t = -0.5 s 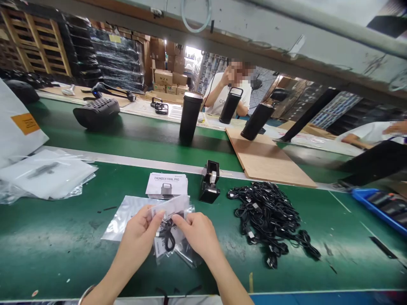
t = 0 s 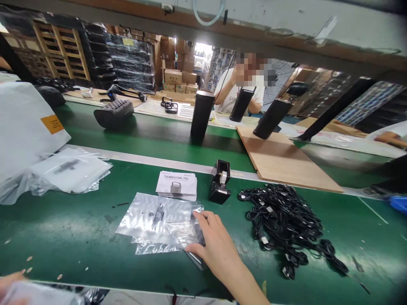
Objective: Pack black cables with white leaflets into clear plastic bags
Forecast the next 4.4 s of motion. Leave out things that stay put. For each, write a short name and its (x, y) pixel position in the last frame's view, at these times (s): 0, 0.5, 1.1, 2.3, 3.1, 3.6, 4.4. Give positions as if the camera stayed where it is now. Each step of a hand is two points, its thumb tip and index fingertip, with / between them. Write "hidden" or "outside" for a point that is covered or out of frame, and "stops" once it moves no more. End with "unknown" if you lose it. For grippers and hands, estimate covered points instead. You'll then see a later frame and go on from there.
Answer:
clear plastic bag: (159, 219) (158, 222) (166, 224) (171, 222) stops
white leaflet: (177, 184) (177, 184) (177, 184) (236, 234) (233, 241) (230, 246) (229, 244)
right hand: (191, 245)/(192, 217) (181, 226)/(181, 236) (189, 238)/(182, 229) (248, 246)/(252, 257) (244, 256)/(246, 270) (241, 262)/(242, 274) (240, 254)/(238, 267)

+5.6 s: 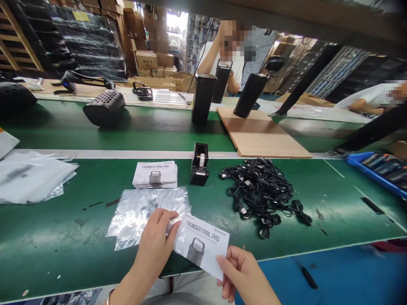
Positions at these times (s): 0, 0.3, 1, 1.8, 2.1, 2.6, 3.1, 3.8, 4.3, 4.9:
white leaflet: (201, 245) (196, 233) (155, 209) (156, 206) (156, 208) (155, 206) (155, 207) (155, 208) (154, 208) (148, 213)
coiled black cable: hidden hidden hidden hidden hidden hidden hidden hidden (185, 228) (152, 216)
left hand: (176, 221)/(178, 218) (181, 226)/(180, 226) (177, 222)/(174, 226) (178, 226)/(173, 223) (177, 225)/(173, 225) (175, 222)/(174, 228) (175, 222)/(174, 228) (173, 222)/(173, 228) (169, 218)/(170, 223) (156, 209)/(158, 214)
right hand: (214, 250)/(218, 264) (211, 240)/(214, 257) (232, 181)/(232, 176) (261, 173)/(261, 167) (239, 184)/(234, 180) (204, 185)/(205, 175) (201, 185)/(202, 184) (223, 170)/(220, 169) (192, 229)/(184, 237) (160, 218)/(156, 213)

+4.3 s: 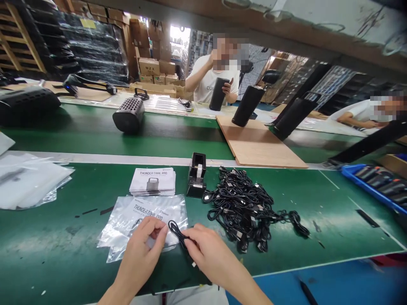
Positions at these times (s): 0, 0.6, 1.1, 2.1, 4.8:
clear plastic bag: (145, 219) (145, 223) (138, 271) (161, 234) hidden
white leaflet: (151, 217) (145, 223) (140, 270) (161, 237) hidden
coiled black cable: (182, 240) (149, 227) (123, 298) (151, 243) hidden
left hand: (166, 228)/(166, 234) (153, 219)/(155, 224) (129, 242)/(154, 205) (131, 204)/(145, 197) (79, 238)/(106, 230)
right hand: (188, 241)/(181, 249) (157, 229)/(152, 224) (136, 255)/(144, 242) (184, 212)/(168, 214) (154, 194)/(147, 190)

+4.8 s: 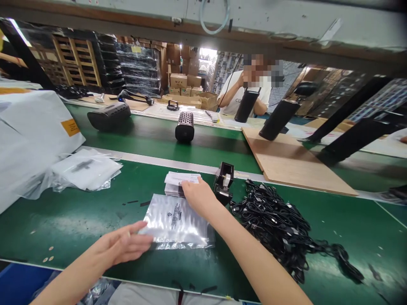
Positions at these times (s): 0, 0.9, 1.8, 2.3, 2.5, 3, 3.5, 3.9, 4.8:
clear plastic bag: (176, 220) (176, 217) (177, 218) (181, 221) (180, 221) (179, 220) (181, 220) (186, 218) (194, 225)
white leaflet: (182, 180) (240, 244) (218, 246) (188, 222) (186, 222) (186, 221) (188, 220) (187, 218) (194, 228)
coiled black cable: hidden hidden hidden hidden hidden hidden (209, 231) (179, 219) (180, 225)
left hand: (137, 219)/(151, 218) (196, 223)/(194, 231) (198, 234)/(197, 240) (201, 232)/(200, 240) (201, 232)/(198, 240) (201, 231)/(198, 239) (201, 228)/(199, 234) (178, 198)/(177, 204) (186, 207)/(186, 209)
right hand: (188, 194)/(181, 190) (251, 239)/(249, 240) (230, 250)/(224, 248) (223, 212)/(227, 207) (224, 196)/(223, 193) (265, 206)/(266, 206) (215, 236)/(208, 232) (192, 212)/(198, 212) (211, 221)/(208, 207)

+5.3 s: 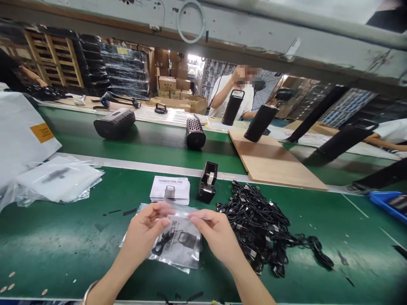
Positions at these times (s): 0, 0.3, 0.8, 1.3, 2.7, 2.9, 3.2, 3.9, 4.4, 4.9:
clear plastic bag: (178, 237) (176, 237) (175, 230) (171, 229) hidden hidden hidden hidden hidden hidden
white leaflet: (180, 237) (180, 239) (179, 231) (175, 228) hidden hidden hidden hidden hidden hidden
clear plastic bag: hidden hidden (159, 233) (159, 233) (159, 233) (159, 233) (159, 233) (163, 228) stops
white leaflet: (170, 188) (170, 188) (170, 188) (170, 188) (169, 187) (169, 187) (163, 234) (226, 241) (215, 257) (213, 264)
left hand: (170, 214)/(171, 212) (164, 207)/(171, 205) (174, 212)/(173, 218) (170, 211)/(169, 218) unknown
right hand: (194, 216)/(186, 215) (204, 220)/(187, 217) (216, 187)/(214, 193) (205, 193)/(205, 199) (177, 195)/(173, 193) (177, 198)/(171, 192) (172, 246)/(175, 217) (237, 242)/(232, 237) (227, 254)/(221, 251) (228, 260)/(223, 265)

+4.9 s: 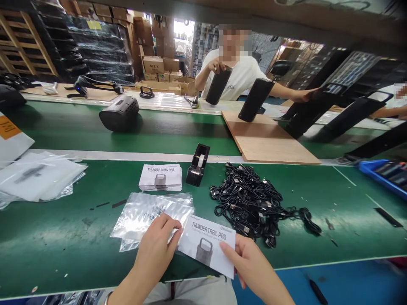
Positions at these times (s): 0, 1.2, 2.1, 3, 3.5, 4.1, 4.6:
clear plastic bag: (153, 215) (152, 216) (154, 221) (161, 216) (162, 221) (165, 217) (162, 215)
white leaflet: (207, 245) (158, 216) (157, 224) (156, 218) (161, 220) (165, 216) (161, 214)
coiled black cable: hidden hidden (166, 215) (158, 227) (161, 227) (169, 224) (166, 225)
left hand: (179, 229)/(181, 231) (175, 224)/(174, 230) (165, 212)/(165, 216) (157, 201)/(165, 202) (153, 195)/(159, 196) (161, 200)/(162, 199) (157, 201)/(157, 199)
right hand: (220, 241)/(217, 245) (223, 187)/(222, 191) (169, 223)/(168, 209) (178, 218)/(185, 176) (183, 197)/(177, 196) (205, 176)/(201, 174) (190, 172)/(190, 179)

